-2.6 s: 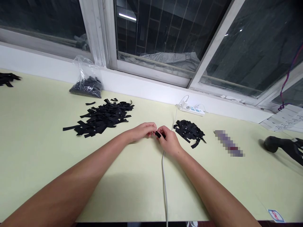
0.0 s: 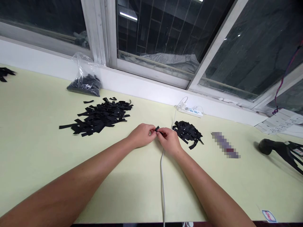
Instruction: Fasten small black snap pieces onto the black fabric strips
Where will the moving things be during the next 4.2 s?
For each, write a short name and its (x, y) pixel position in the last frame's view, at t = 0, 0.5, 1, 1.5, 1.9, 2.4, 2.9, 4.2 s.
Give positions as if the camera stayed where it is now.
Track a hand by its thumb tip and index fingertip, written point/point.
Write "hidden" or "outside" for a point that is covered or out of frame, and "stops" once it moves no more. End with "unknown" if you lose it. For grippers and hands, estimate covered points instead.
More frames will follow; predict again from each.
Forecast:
black fabric strip: (158, 129) (156, 131) (157, 134) (158, 136) (155, 132) (160, 127) (162, 128) (160, 129)
right hand: (158, 133)/(156, 133) (158, 136)/(152, 136) (158, 137)/(152, 139) (157, 138)/(154, 142) (156, 135)/(152, 136) (160, 130)/(161, 129) stops

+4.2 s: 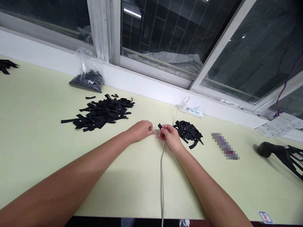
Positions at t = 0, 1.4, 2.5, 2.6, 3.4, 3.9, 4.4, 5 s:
left hand: (155, 132)/(151, 132) (152, 128)/(155, 126) (149, 127)/(153, 130) (149, 127)/(153, 130) (150, 126)/(153, 129) (149, 128)/(151, 130) (150, 127)/(152, 128) (149, 130)/(153, 131)

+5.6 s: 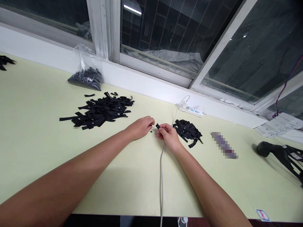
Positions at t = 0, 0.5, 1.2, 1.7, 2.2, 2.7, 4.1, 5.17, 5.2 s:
left hand: (151, 126)/(153, 127) (151, 126)/(152, 126) (153, 126)/(152, 129) (153, 126)/(152, 130) (153, 126)/(152, 129) (153, 126)/(152, 130) (152, 125)/(153, 125) (140, 100)/(141, 99) (140, 100)/(141, 99)
right hand: (159, 128)/(159, 128) (158, 128)/(159, 128) (158, 129)/(158, 129) (158, 129)/(158, 129) (163, 126)/(161, 128) (165, 126)/(163, 124) (162, 128)/(159, 126) (158, 127)/(158, 125) (158, 128)/(157, 126)

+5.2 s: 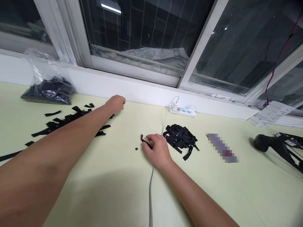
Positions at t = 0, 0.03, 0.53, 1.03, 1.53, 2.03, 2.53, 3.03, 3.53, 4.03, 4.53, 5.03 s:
black fabric strip: (147, 143) (147, 143) (158, 131) (171, 131) (171, 130) (157, 132) (142, 147) (148, 137) (146, 138) (145, 140) (144, 142) (145, 144)
small black snap stud: (124, 110) (124, 110) (150, 128) (165, 130) hidden hidden hidden hidden hidden hidden hidden hidden
grey cable: (151, 180) (151, 180) (151, 180) (159, 180) (165, 183) (169, 206) stops
left hand: (124, 109)/(125, 108) (124, 109)/(125, 108) (135, 122)/(136, 120) (161, 128)/(167, 126) (165, 131)/(166, 134) (143, 135)/(143, 132) (139, 138)/(137, 134) (143, 143)/(143, 138) (145, 143)/(144, 140) (145, 143)/(143, 140) (143, 145)/(148, 141) (145, 146)/(146, 144)
right hand: (145, 143)/(145, 139) (145, 144)/(145, 140) (158, 133)/(156, 136) (178, 129)/(175, 128) (177, 128)/(175, 129) (157, 134)/(156, 135) (142, 147)/(143, 142) (148, 142)/(148, 138) (148, 143)/(145, 139) (147, 144)/(144, 141) (146, 145)/(144, 144) (148, 146)/(143, 145)

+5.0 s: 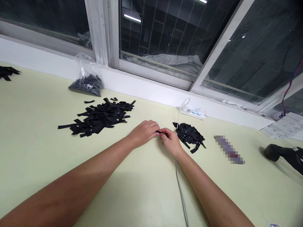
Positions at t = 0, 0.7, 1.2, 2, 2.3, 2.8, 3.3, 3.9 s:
left hand: (159, 133)/(159, 133) (159, 134)/(158, 134) (157, 133)/(157, 133) (158, 130)/(159, 133) (158, 130)/(160, 132) (157, 130)/(159, 131) (152, 134)/(153, 136) (153, 135)/(151, 135)
right hand: (161, 134)/(157, 134) (161, 134)/(156, 134) (161, 135)/(157, 133) (167, 128)/(162, 128) (161, 130)/(161, 130) stops

